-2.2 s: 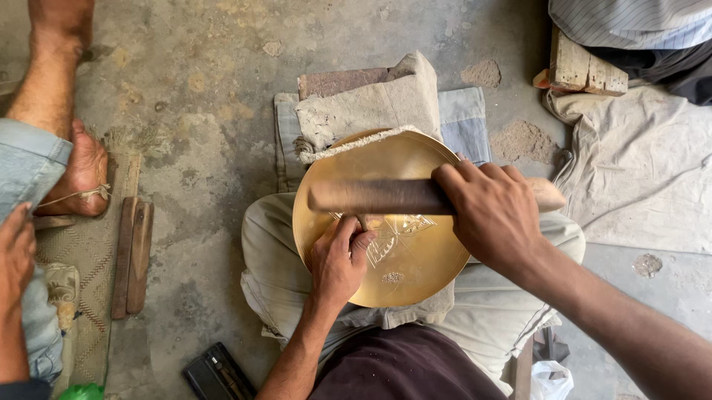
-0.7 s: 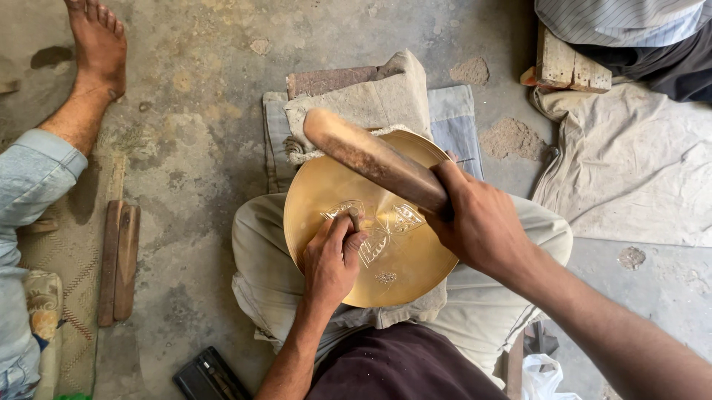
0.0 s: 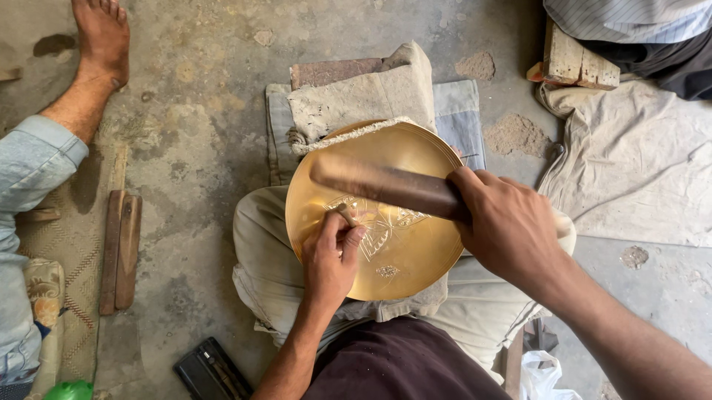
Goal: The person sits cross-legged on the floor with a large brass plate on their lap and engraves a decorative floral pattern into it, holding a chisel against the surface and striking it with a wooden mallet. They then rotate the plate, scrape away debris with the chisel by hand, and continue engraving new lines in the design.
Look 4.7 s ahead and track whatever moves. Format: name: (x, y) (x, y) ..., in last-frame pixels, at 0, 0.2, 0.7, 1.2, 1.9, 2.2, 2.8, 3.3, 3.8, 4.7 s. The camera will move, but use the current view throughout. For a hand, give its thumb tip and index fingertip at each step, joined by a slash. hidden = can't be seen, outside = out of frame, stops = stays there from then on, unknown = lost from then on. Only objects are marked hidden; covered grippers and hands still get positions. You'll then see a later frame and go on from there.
long wooden mallet stick: (428, 196) (421, 185) (420, 199) (431, 200) (422, 199) (400, 180) (422, 200) (402, 190) (398, 192) (390, 168)
small metal chisel: (346, 214) (355, 217) (355, 219) (358, 223) (357, 224) (355, 220) (357, 228) (356, 221) stops
right hand: (460, 209)/(463, 185) (450, 214)/(462, 193) (446, 196)/(437, 182) (450, 194)/(440, 180) (442, 193)/(438, 180) (431, 203)/(439, 182) (441, 195)/(436, 181) (439, 203)/(437, 181) (434, 202)/(428, 185) (416, 197)/(430, 176)

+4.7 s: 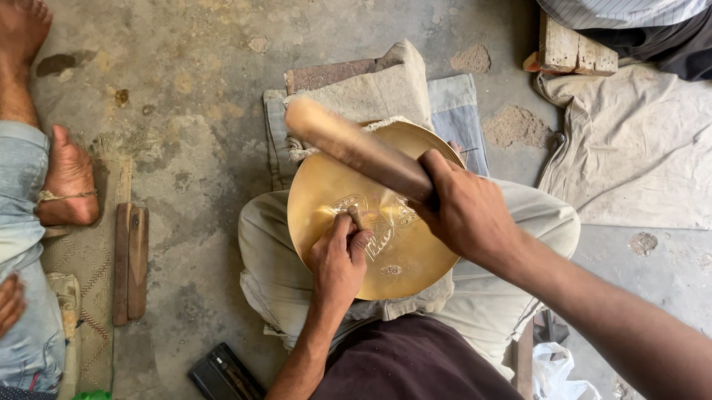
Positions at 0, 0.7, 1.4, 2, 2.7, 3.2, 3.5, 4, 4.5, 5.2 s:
long wooden mallet stick: (389, 167) (422, 169) (434, 194) (476, 189) (472, 188) (448, 187) (432, 165) (431, 175) (465, 180) (474, 179)
small metal chisel: (356, 218) (357, 224) (362, 226) (366, 230) (365, 227) (363, 228) (363, 226) (363, 227) stops
right hand: (417, 195)/(430, 173) (452, 203)/(447, 151) (460, 201)/(438, 168) (471, 192)/(443, 167) (484, 194)/(450, 165) (469, 190)/(449, 159) (461, 192)/(454, 147) (461, 185)/(435, 152) (460, 177)/(432, 163) (465, 181)/(436, 162)

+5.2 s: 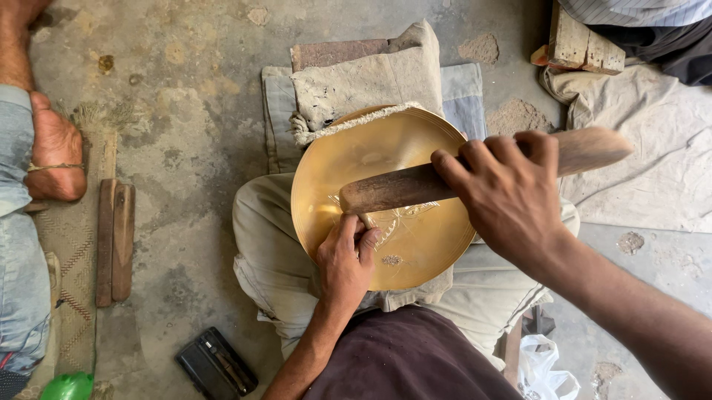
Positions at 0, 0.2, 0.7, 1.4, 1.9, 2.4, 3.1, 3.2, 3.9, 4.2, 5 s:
long wooden mallet stick: (481, 172) (440, 165) (470, 172) (470, 179) (454, 176) (452, 177) (506, 181) (516, 192) (530, 270) (523, 269) (469, 170)
small metal chisel: (365, 220) (362, 218) (361, 216) (365, 221) (363, 219) (365, 218) (366, 225) (339, 234) (321, 244) (355, 200) (363, 200)
left hand: (379, 229)/(364, 224) (377, 228)/(363, 224) (377, 228)/(362, 216) (381, 232)/(366, 230) (378, 229)/(364, 227) (380, 230)/(364, 228) (381, 231)/(365, 227) (360, 230)/(349, 223) (339, 247)/(327, 237) (371, 212)/(359, 197) (378, 213)/(365, 202)
right hand: (470, 174)/(442, 153) (464, 166)/(443, 137) (469, 175)/(441, 151) (469, 180)/(441, 157) (465, 170)/(437, 148) (467, 174)/(438, 149) (487, 184)/(462, 157) (516, 188)/(497, 168) (510, 273)/(522, 268) (501, 271)/(516, 265) (465, 161)/(450, 142)

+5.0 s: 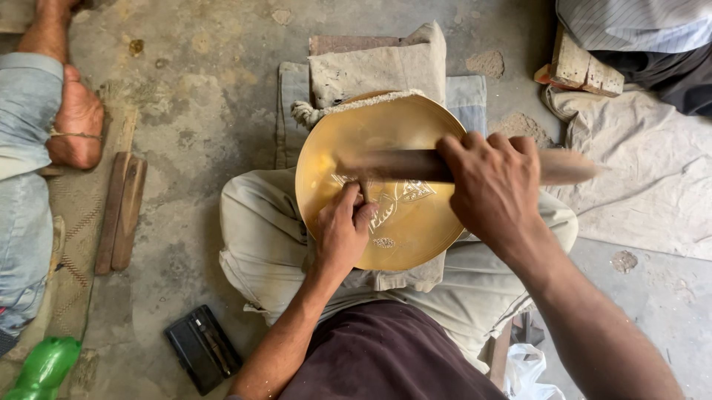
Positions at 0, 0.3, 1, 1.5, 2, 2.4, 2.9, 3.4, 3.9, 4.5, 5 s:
long wooden mallet stick: (467, 166) (506, 187) (532, 222) (517, 211) (511, 203) (486, 161) (431, 171) (510, 197) (527, 194) (520, 170) (506, 162)
small metal chisel: (364, 190) (334, 204) (405, 189) (414, 194) (407, 195) (391, 193) (365, 207) (401, 195) (393, 189) stops
left hand: (377, 204)/(365, 192) (351, 215)/(340, 209) (407, 206)/(405, 185) (411, 211)/(414, 189) (408, 208)/(408, 189) (398, 203)/(388, 190) (388, 210)/(379, 212) (402, 208)/(397, 198) (402, 204)/(399, 180) (400, 208)/(399, 186) (402, 208)/(393, 189)
right hand: (463, 156)/(451, 138) (481, 216)/(508, 197) (507, 242)/(534, 220) (513, 219)/(526, 190) (512, 204)/(508, 177) (501, 169)/(492, 144) (459, 170)/(442, 143) (511, 189)/(502, 165) (533, 209)/(539, 177) (514, 188)/(514, 157) (504, 188)/(500, 157)

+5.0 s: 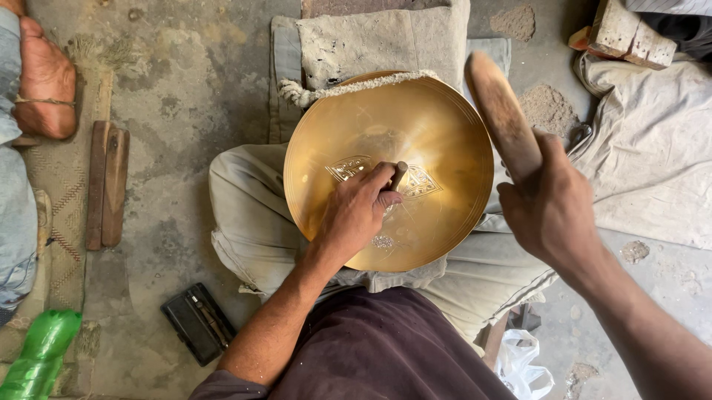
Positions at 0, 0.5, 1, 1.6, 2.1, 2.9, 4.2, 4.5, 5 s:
long wooden mallet stick: (523, 150) (517, 171) (510, 162) (526, 160) (528, 212) (524, 186) (417, 178) (501, 164) (524, 190)
small metal chisel: (397, 177) (372, 193) (358, 215) (365, 202) (397, 180) (400, 186) (355, 211) (355, 215) (388, 193)
left hand: (403, 196)/(394, 174) (393, 197)/(373, 194) (376, 209)/(364, 204) (386, 205)/(370, 201) (398, 191)/(399, 179) (397, 200)/(397, 185) (375, 209)/(363, 203) (376, 209)/(363, 207) (395, 208)/(387, 190)
right hand: (517, 179)/(516, 143) (505, 158)/(482, 134) (441, 174)/(424, 149) (461, 161)/(442, 138) (529, 214)/(523, 184) (520, 187)/(519, 159) (447, 178)/(426, 139) (439, 169)/(422, 143) (520, 181)/(505, 157)

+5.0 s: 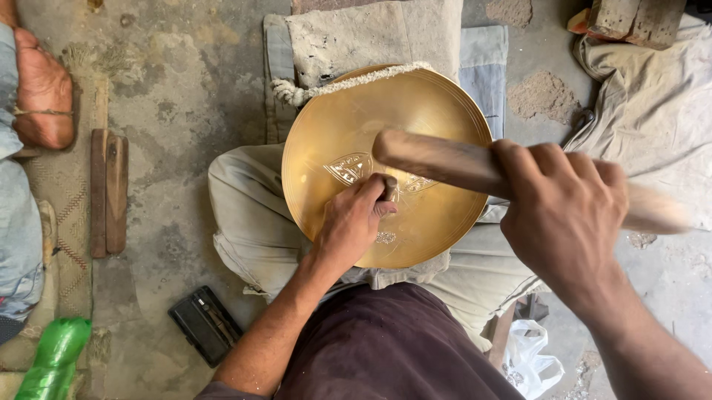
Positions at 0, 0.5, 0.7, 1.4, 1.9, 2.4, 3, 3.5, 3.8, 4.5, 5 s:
long wooden mallet stick: (525, 180) (523, 171) (506, 175) (496, 167) (474, 157) (503, 242) (509, 215) (483, 188) (518, 188) (501, 163) (488, 154)
small metal chisel: (388, 189) (389, 179) (391, 178) (370, 187) (372, 187) (408, 201) (399, 194) (378, 191) stops
left hand: (396, 204)/(387, 186) (396, 196)/(385, 176) (395, 195)/(387, 177) (385, 198)/(371, 184) (385, 201)/(372, 187) (398, 213)/(411, 192) (396, 209)/(399, 190) (386, 202)/(379, 183) stops
right hand: (521, 172)/(505, 147) (519, 187)/(529, 159) (519, 180)/(516, 151) (507, 179)/(506, 144) (498, 177)/(486, 147) (503, 248)/(510, 219) (496, 230)/(516, 207) (504, 205)/(496, 177) (491, 179)/(482, 153) (502, 162)/(492, 135) (503, 164)/(494, 135)

